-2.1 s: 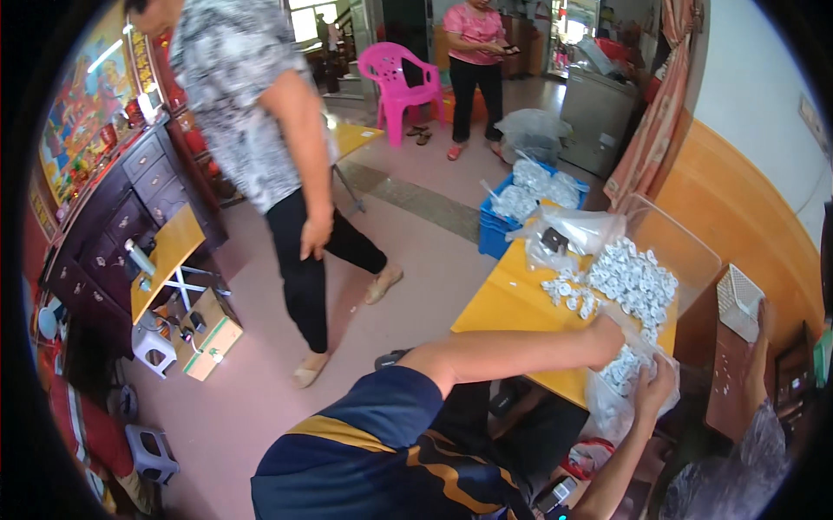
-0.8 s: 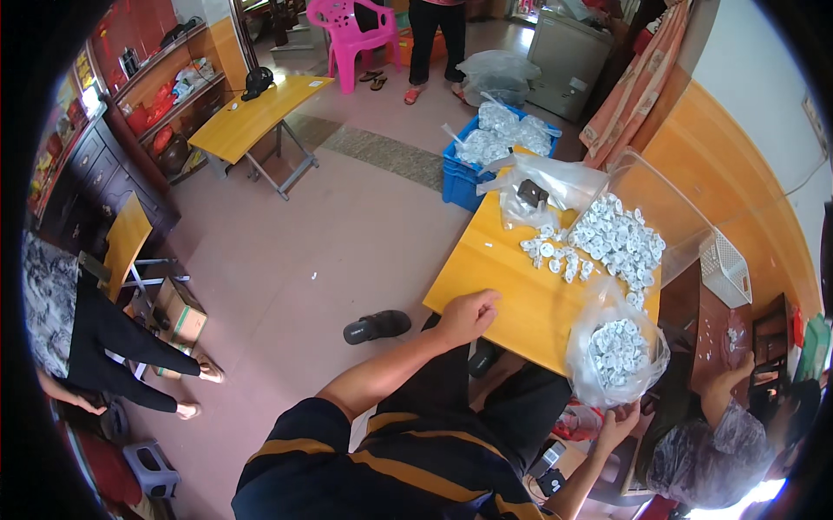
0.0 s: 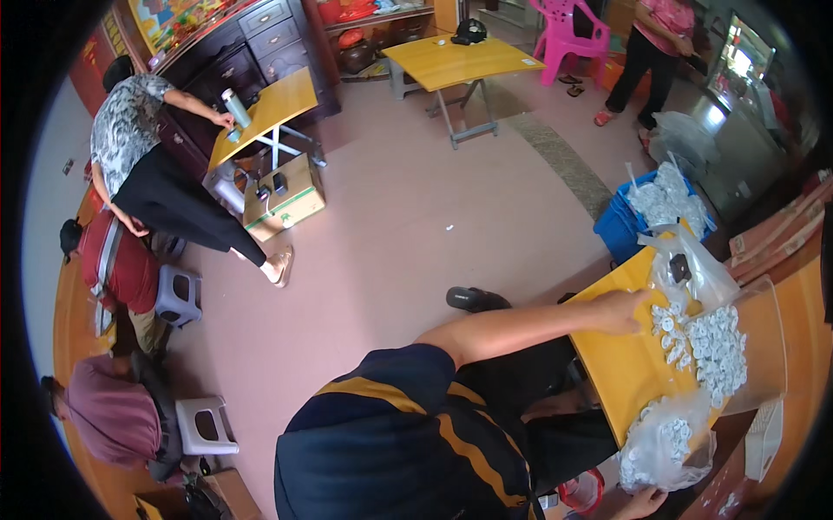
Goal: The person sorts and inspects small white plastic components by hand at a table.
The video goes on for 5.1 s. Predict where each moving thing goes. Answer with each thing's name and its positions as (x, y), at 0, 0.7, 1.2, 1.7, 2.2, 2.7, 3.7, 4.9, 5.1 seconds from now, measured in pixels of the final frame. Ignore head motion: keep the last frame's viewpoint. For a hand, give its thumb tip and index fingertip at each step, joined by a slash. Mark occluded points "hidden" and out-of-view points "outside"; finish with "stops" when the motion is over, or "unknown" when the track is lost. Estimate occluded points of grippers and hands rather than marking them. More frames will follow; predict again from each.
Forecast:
clear plastic bag of white components: (666, 446) (678, 441) (676, 445) (675, 428) stops
handful of small white plastic components: (672, 337) (672, 337) (672, 337) (672, 337) (672, 337) (667, 343) (650, 353) stops
left hand: (637, 330)/(649, 297) (605, 339)/(614, 327) (604, 343)/(613, 333) (627, 337)/(645, 318) (647, 343)/(670, 315) (651, 352)/(670, 341) (627, 358)/(648, 336) stops
right hand: (659, 485)/(663, 485) (683, 475)/(685, 477) (685, 462)/(690, 462) (661, 465)/(669, 460) (620, 366)/(637, 351) (656, 356)/(676, 344) (637, 370)/(654, 361) (634, 369)/(646, 361) (634, 370)/(646, 362)

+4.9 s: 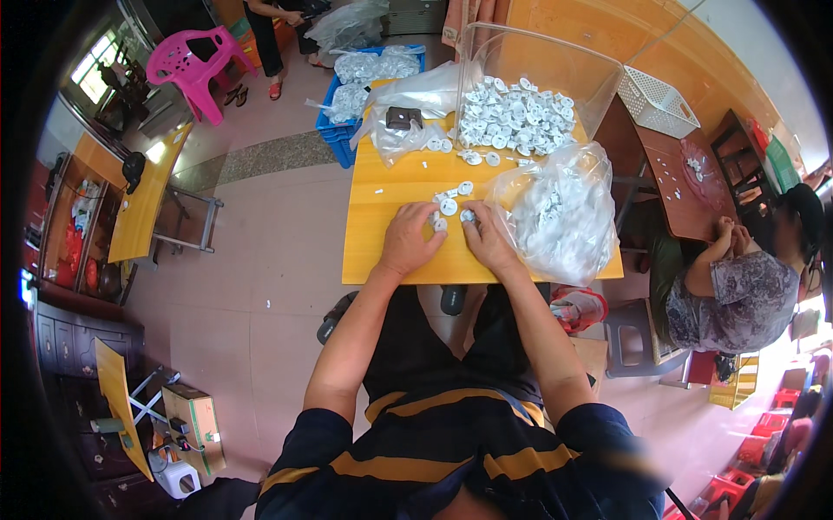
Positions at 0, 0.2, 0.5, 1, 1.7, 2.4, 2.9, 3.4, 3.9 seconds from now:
left hand: (442, 233)/(437, 206) (444, 232)/(438, 205) (442, 234)/(438, 206) (440, 233)/(433, 206) (405, 208)/(413, 198) (405, 208)/(414, 201) unknown
right hand: (468, 223)/(467, 207) (468, 223)/(468, 207) (465, 222)/(465, 207) (463, 222)/(464, 206) (486, 212)/(480, 198) (498, 210)/(487, 196) (493, 210)/(485, 198) (496, 210)/(487, 197) (495, 240)/(488, 224)

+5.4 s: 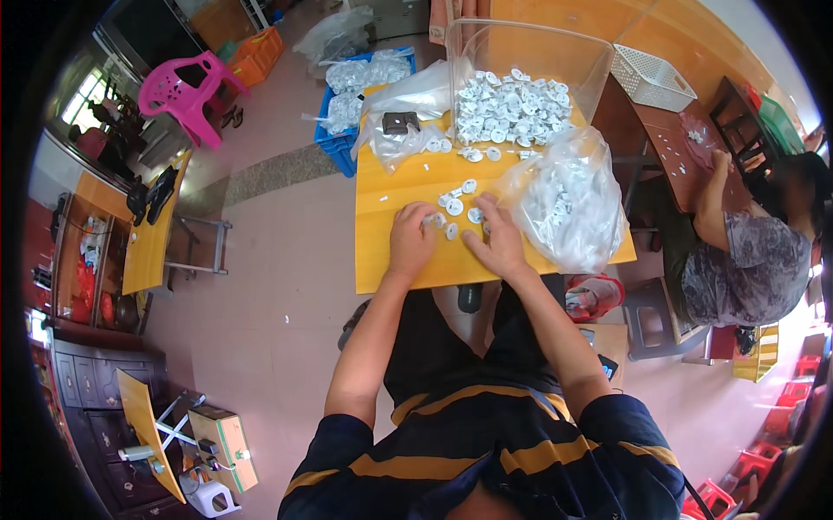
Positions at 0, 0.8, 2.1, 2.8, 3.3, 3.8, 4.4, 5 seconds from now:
clear plastic bag of white components: (569, 203) (569, 203) (569, 203) (569, 203) (569, 203) (569, 203) (586, 206) (577, 205)
handful of small white plastic components: (454, 212) (456, 206) (460, 216) (458, 225) (468, 207) (534, 143) hidden hidden
left hand: (425, 222)/(431, 209) (476, 253)/(464, 216) (469, 259)/(448, 189) (464, 230)/(459, 211) (475, 212)/(469, 190) (557, 158)/(542, 141) (588, 210)/(580, 191) (506, 167)/(503, 156)
right hand: (468, 235)/(479, 199) (479, 226)/(477, 203) (457, 207)/(461, 178) (464, 213)/(468, 208) (477, 180)/(475, 189) (554, 124)/(539, 124) (598, 185)/(597, 185) (603, 189)/(606, 178)

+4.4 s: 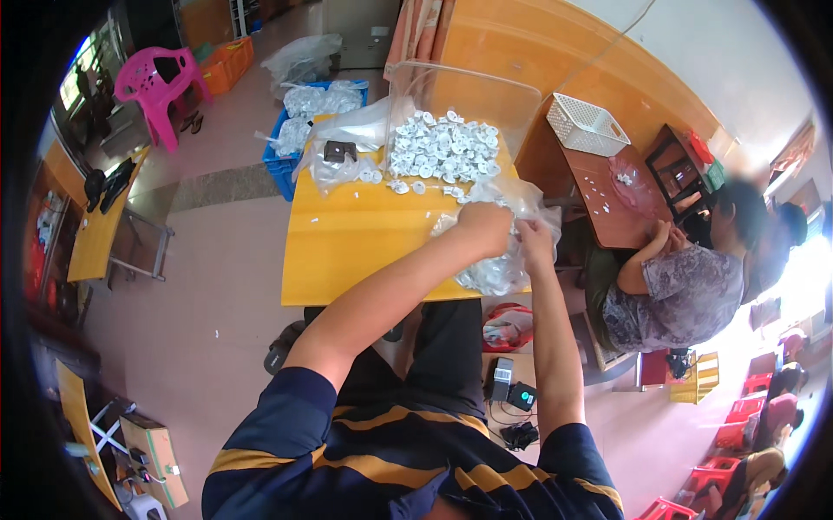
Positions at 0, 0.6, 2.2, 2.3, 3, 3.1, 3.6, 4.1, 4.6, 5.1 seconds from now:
handful of small white plastic components: hidden hidden hidden hidden (402, 200) (381, 204) stops
left hand: (501, 242)/(496, 224) (424, 199)/(424, 189) (484, 204)/(501, 200) (483, 205)/(500, 201) (397, 223)/(405, 206) (368, 221)/(372, 201) (345, 226)/(348, 204) (342, 228)/(346, 206) stops
right hand: (516, 220)/(515, 221) (520, 224)/(525, 215) (506, 297)/(514, 296) (506, 297)/(513, 295) (514, 284)/(520, 276) (515, 265)/(522, 250) (393, 226)/(414, 197) (424, 242)/(429, 210) (418, 239)/(416, 208) (411, 240)/(399, 217)

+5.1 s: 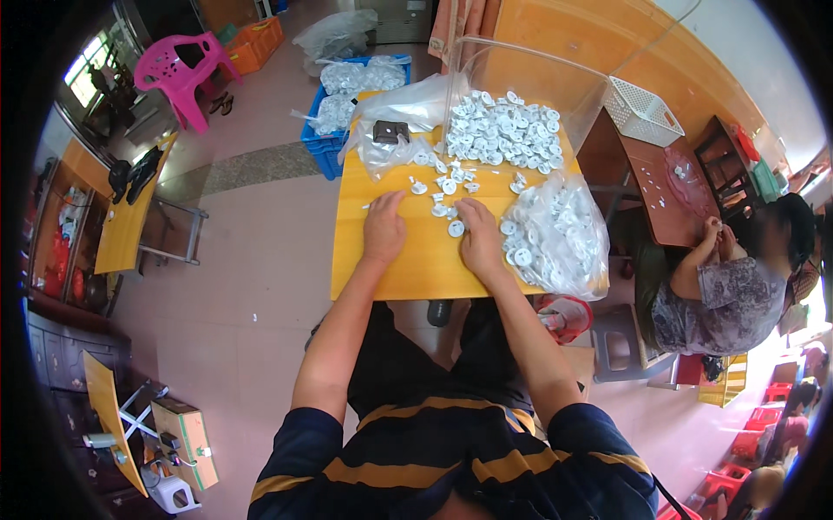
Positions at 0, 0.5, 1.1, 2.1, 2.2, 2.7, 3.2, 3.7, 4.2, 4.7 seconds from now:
handful of small white plastic components: (445, 201) (443, 204) (445, 210) (442, 215) (442, 215) (442, 215) (442, 215) (450, 213) (447, 237) (454, 240)
left hand: (394, 215)/(402, 191) (395, 214)/(403, 191) (396, 213)/(403, 191) (394, 214)/(400, 190) (394, 214)/(400, 189) (393, 215)/(400, 191) (403, 202)/(408, 178) (438, 203)/(453, 184) (454, 257)/(456, 206) (461, 247)/(463, 225)
right hand: (472, 228)/(460, 204) (464, 231)/(447, 198) (451, 219)/(451, 198) (479, 189)/(477, 167) (484, 187)/(481, 164) (472, 190)/(472, 168) (474, 193)/(473, 183) (467, 202)/(459, 188) (453, 229)/(462, 201) (463, 220)/(472, 204)

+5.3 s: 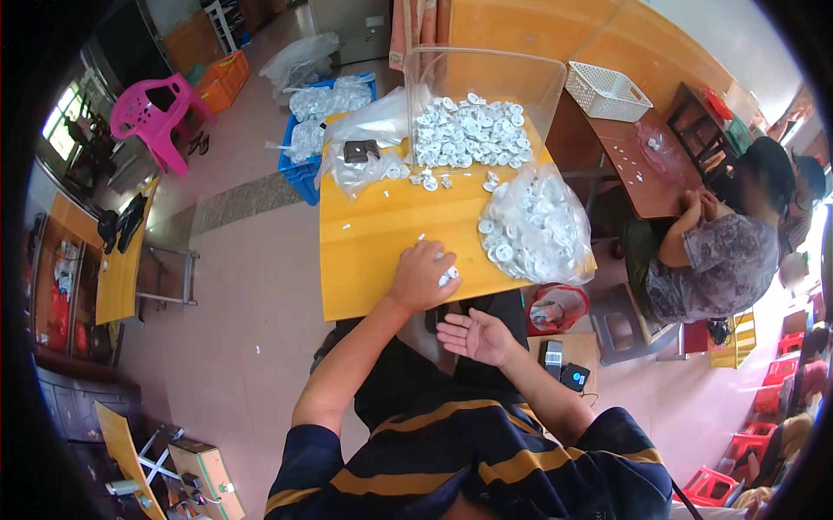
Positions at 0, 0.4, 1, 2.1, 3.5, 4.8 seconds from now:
handful of small white plastic components: (444, 272) (476, 314) (538, 237) hidden hidden hidden
handful of small white plastic components: (428, 181) (428, 181) (428, 181) (428, 181) (444, 183) (436, 224)
left hand: (453, 279)/(449, 258) (485, 321)/(484, 304) (543, 247)/(546, 227) (542, 235)/(533, 210) (446, 202)/(442, 179) (421, 240)/(423, 204)
right hand: (470, 300)/(446, 313) (471, 296)/(454, 289) (533, 212)/(515, 206) (552, 212)/(558, 193) (479, 181)/(492, 157) (458, 216)/(454, 197)

